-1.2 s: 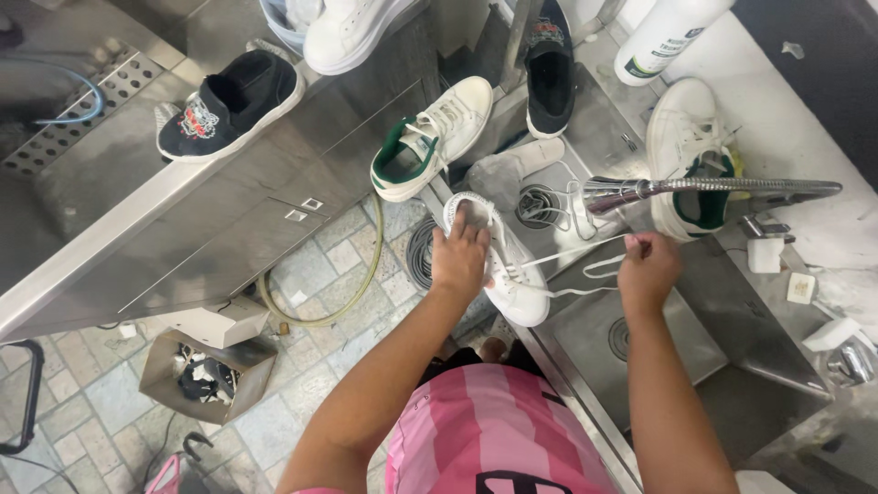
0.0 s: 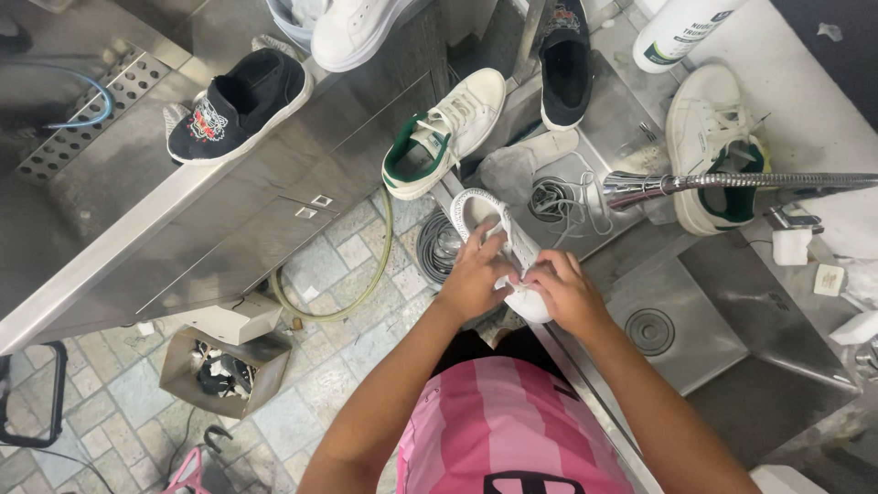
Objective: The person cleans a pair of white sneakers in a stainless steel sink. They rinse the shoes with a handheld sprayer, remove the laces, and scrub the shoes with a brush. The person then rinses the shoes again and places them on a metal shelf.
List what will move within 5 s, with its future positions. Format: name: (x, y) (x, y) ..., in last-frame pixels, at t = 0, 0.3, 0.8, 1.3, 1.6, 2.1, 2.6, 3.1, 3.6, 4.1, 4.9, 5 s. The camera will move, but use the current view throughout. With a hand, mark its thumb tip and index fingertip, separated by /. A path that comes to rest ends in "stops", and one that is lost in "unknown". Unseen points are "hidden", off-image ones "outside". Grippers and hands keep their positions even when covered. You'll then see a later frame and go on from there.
white shoelace: (524, 274) (531, 273) (534, 277) (530, 270) (550, 281) (533, 279) (543, 264) (543, 264) (543, 264) (544, 265) (537, 269) (565, 252)
left hand: (510, 297)/(514, 281) (507, 295)/(504, 257) stops
right hand: (534, 287)/(530, 279) (532, 288)/(542, 283) (529, 279)/(546, 278) (533, 273)/(550, 275) (568, 313)/(574, 313) (537, 282)/(545, 280) (710, 251)/(719, 252) (789, 243)/(808, 236) (762, 253)/(777, 245) (563, 264)/(562, 263) (554, 263)/(553, 260) (584, 250)/(583, 251)

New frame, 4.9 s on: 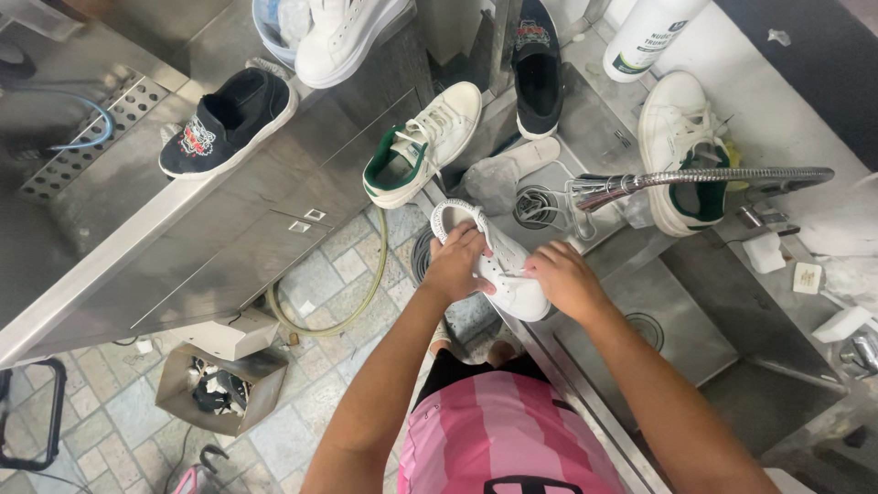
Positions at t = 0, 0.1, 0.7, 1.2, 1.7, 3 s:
white shoelace: (520, 274) (546, 257) (639, 247) (562, 259) (519, 279) (540, 265)
left hand: (487, 297)/(485, 257) (487, 297)/(485, 257) (486, 295)/(483, 257) (504, 306)/(503, 286) (493, 300)/(489, 264) (492, 314)/(489, 278)
right hand: (534, 267)/(533, 264) (562, 253)/(561, 254) (757, 258)/(755, 258) (544, 278)/(543, 263) (514, 290)/(505, 279) (576, 241)/(577, 243)

